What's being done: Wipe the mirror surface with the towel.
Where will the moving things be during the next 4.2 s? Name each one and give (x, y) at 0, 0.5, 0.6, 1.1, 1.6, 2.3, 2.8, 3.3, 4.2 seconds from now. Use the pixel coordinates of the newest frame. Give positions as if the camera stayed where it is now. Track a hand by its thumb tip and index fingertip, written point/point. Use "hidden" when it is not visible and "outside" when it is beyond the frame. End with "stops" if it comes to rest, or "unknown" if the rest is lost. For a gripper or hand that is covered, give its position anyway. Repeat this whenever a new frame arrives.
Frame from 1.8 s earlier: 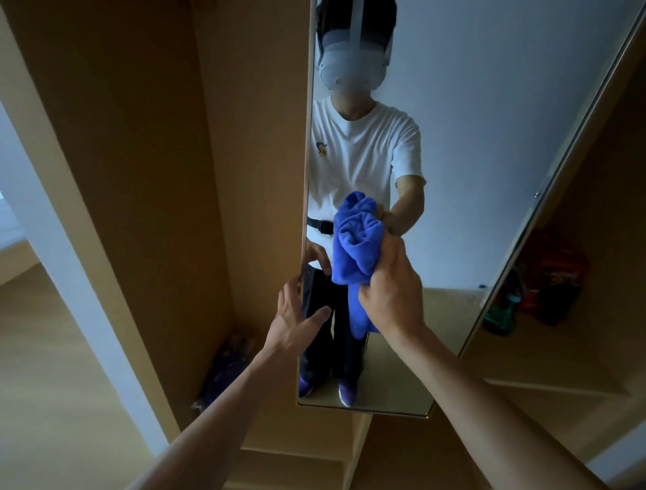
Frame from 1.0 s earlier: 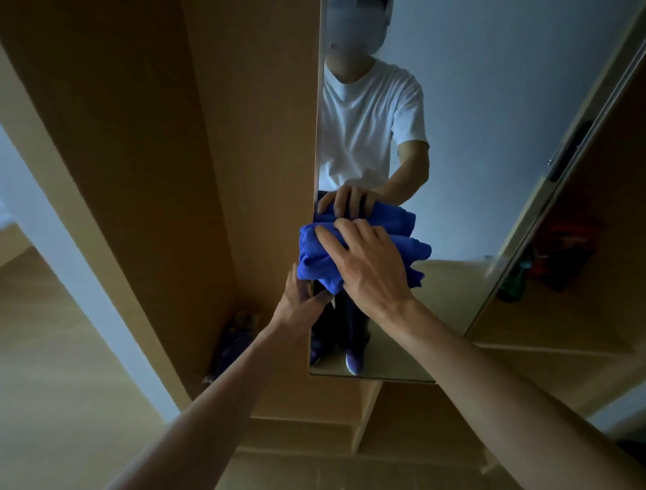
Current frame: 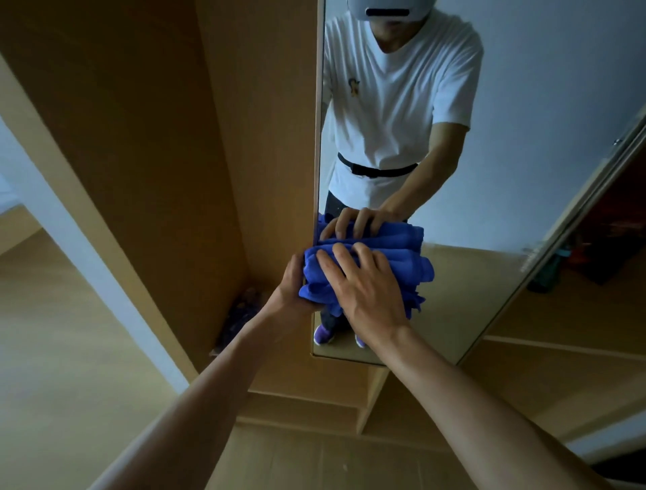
blue towel: (363, 278) (385, 252) (377, 263) (380, 295) (425, 270) (461, 272) (465, 307) (528, 268) (547, 282)
left hand: (322, 292)/(327, 262) (315, 278)/(323, 258) (305, 256)/(325, 255) (314, 267)/(322, 269) (323, 272)/(316, 258) (355, 283)/(314, 262) (357, 287)/(314, 263) (357, 287)/(311, 265) (358, 291)/(310, 268)
right hand: (348, 310)/(332, 254) (363, 270)/(347, 224) (359, 278)/(342, 235) (366, 332)/(345, 273) (403, 282)/(384, 244) (433, 285)/(417, 245) (446, 317)/(423, 287) (497, 284)/(485, 239) (516, 292)/(516, 245)

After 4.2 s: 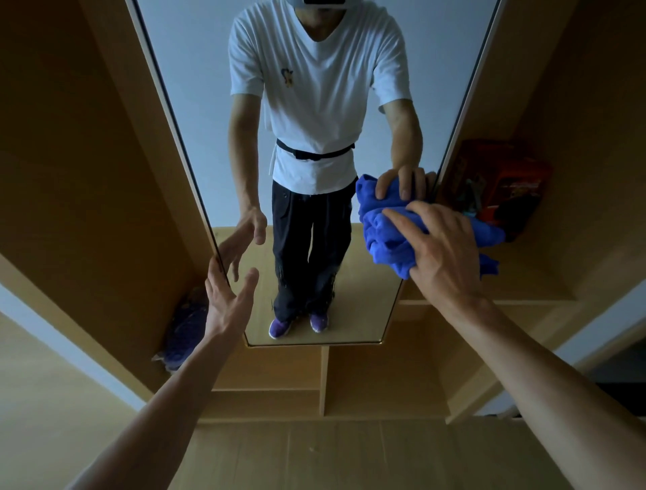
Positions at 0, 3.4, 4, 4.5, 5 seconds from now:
blue towel: (426, 240) hidden (271, 312) (279, 289) (279, 319)

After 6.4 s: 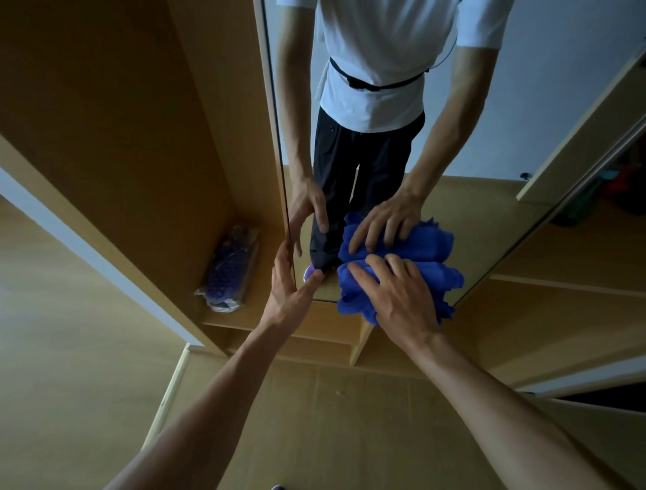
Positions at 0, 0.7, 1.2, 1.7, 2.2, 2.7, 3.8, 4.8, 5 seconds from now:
blue towel: (397, 289) (434, 277) (449, 289) (486, 275) (487, 294) (524, 272) (504, 262) (494, 242) (421, 243)
left hand: (321, 270)/(289, 237) (332, 272)/(286, 240) (333, 276)/(286, 240) (334, 276)/(288, 238) (335, 278)/(289, 238) (337, 277)/(290, 240) (326, 273)/(286, 238) (332, 283)/(291, 239) (332, 282)/(289, 239)
right hand: (380, 297)/(360, 264) (411, 294)/(394, 254) (431, 297)/(409, 264) (460, 283)/(442, 248) (464, 301)/(445, 269) (496, 292)/(485, 243) (500, 273)/(527, 256) (489, 266)/(522, 240) (409, 256)/(437, 224)

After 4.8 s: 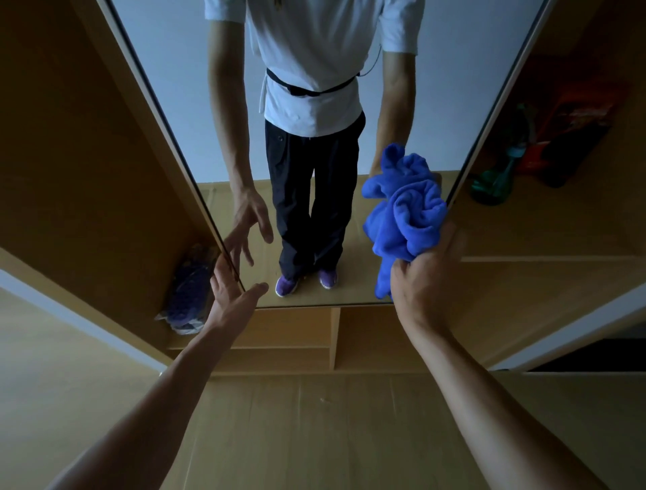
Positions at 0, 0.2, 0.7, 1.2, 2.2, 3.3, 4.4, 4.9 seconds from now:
blue towel: (409, 224) (343, 234) (417, 248) (400, 246) (231, 262) (264, 280) (271, 287) (276, 307)
left hand: (269, 285)/(228, 248) (268, 284)/(226, 248) (267, 283)/(226, 251) (267, 285)/(228, 250) (223, 267)/(229, 253) (230, 289)/(233, 263) (225, 315)/(233, 281) (214, 310)/(241, 293)
right hand: (409, 248)/(430, 219) (333, 248)/(355, 215) (423, 265)/(441, 236) (399, 266)/(423, 242) (228, 274)/(240, 236) (275, 292)/(263, 257) (276, 288)/(255, 274) (275, 312)/(258, 295)

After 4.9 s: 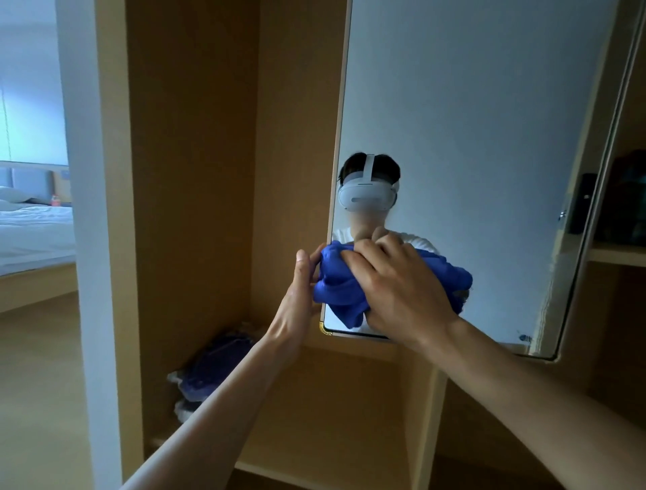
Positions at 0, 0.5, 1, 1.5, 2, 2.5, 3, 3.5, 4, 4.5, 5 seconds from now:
blue towel: (373, 283) (379, 272) (419, 250) (433, 273) (466, 245) (479, 296) (535, 240) (540, 297) (545, 274) (566, 266) (425, 255)
left hand: (301, 249)/(336, 244) (310, 256)/(335, 251) (345, 262)/(338, 246) (363, 273)/(327, 249) (370, 276)/(324, 248) (382, 279)/(326, 251) (371, 274)/(323, 251) (370, 280)/(323, 252) (372, 282)/(325, 251) (341, 273)/(324, 251) (323, 271)/(329, 258)
right hand: (372, 287)/(353, 260) (382, 275)/(360, 239) (417, 258)/(397, 229) (436, 272)/(410, 238) (468, 247)/(441, 218) (479, 297)/(449, 264) (534, 244)/(512, 210) (538, 298)/(515, 264) (558, 287)/(558, 253) (567, 265)/(587, 237) (434, 260)/(446, 226)

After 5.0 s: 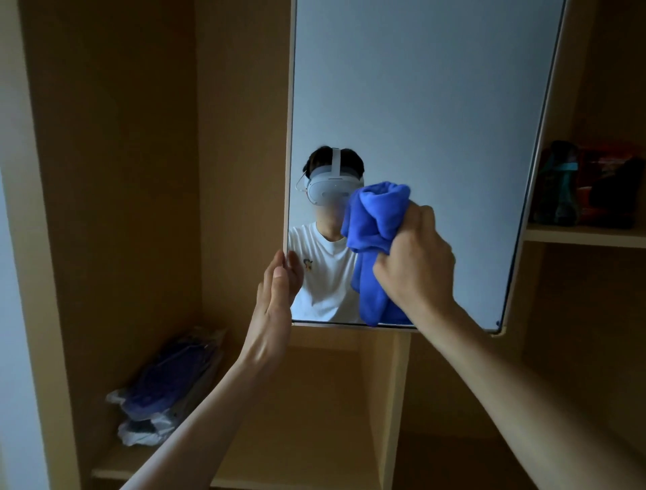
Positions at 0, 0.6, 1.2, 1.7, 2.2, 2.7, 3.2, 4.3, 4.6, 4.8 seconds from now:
blue towel: (382, 242) (318, 272) (324, 325) (359, 297) (381, 331) (431, 327) (451, 321) (476, 324) (501, 325) (496, 324)
left hand: (279, 265)/(285, 251) (246, 262)/(294, 265) (250, 262)/(292, 275) (290, 286)/(294, 275) (314, 317)/(311, 284) (332, 316)/(278, 283) (331, 321)/(276, 285) (330, 322)/(276, 287) (327, 324)/(277, 287) (323, 327)/(280, 290)
right hand: (390, 247)/(401, 213) (322, 269)/(305, 245) (308, 338)/(299, 307) (359, 294)/(337, 267) (378, 324)/(352, 309) (427, 328)/(399, 304) (444, 320)/(418, 290) (472, 327)/(479, 292) (500, 326)/(501, 310) (491, 321)/(495, 304)

